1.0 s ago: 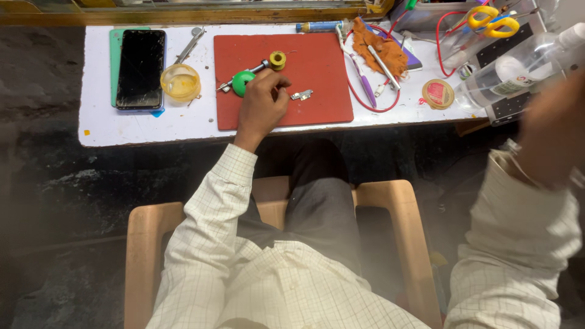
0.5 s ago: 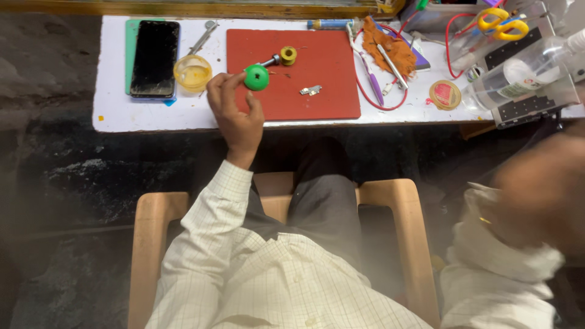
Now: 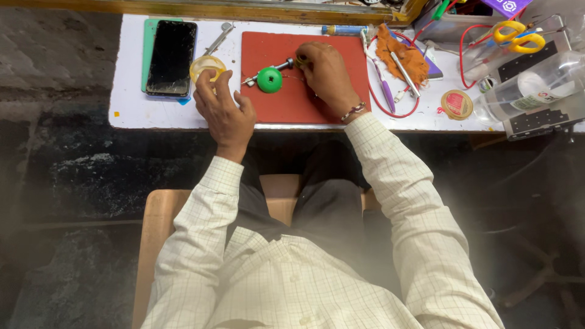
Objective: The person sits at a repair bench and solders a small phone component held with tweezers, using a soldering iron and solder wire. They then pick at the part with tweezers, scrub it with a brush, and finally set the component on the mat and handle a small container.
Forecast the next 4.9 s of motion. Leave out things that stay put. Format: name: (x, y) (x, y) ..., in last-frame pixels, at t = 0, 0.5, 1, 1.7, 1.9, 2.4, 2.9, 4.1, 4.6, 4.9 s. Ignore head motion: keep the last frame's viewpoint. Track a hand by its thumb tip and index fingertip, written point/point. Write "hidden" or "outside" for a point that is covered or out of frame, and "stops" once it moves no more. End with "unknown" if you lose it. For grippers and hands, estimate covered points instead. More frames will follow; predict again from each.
small yellow solder wire spool: (301, 60) (445, 67) (440, 76) (433, 89) stops
silver precision screwdriver: (271, 70) (271, 70) (271, 70) (286, 57) (356, 16) hidden hidden hidden hidden hidden
round yellow flux container: (207, 71) (208, 72) (208, 71) (208, 72) (207, 72) (206, 72) (208, 72) (223, 69) stops
left hand: (238, 96)/(229, 73) (238, 98)/(228, 74) (236, 100)/(229, 74) (236, 100)/(229, 75) (235, 101)/(228, 76) (234, 102)/(228, 76) (238, 101)/(237, 86) (243, 90)/(222, 70) stops
right hand: (306, 65)/(303, 55) (438, 69)/(446, 60) (426, 84)/(432, 80) (306, 56)/(306, 53) (383, 31)/(383, 27) (534, 35)/(531, 27) (376, 27)/(366, 19) unknown

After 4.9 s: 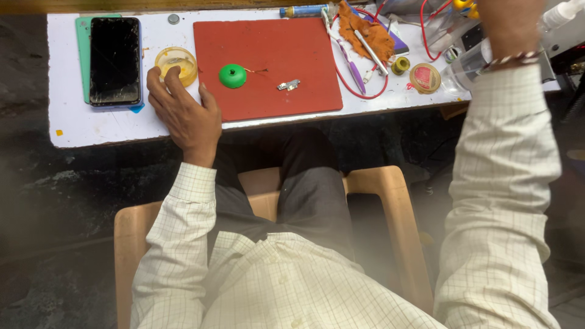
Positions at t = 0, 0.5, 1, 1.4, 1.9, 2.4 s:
round yellow flux container: (175, 67) (177, 68) (178, 62) (176, 50) (174, 46) (163, 46)
round lid with pink label: (424, 78) (421, 76) (420, 76) (436, 58) (198, 34) (161, 39)
left hand: (203, 88)/(174, 69) (203, 86)/(144, 61) (198, 79)/(136, 51) (196, 65)/(132, 39) (195, 63)/(129, 35) (193, 60)/(132, 35)

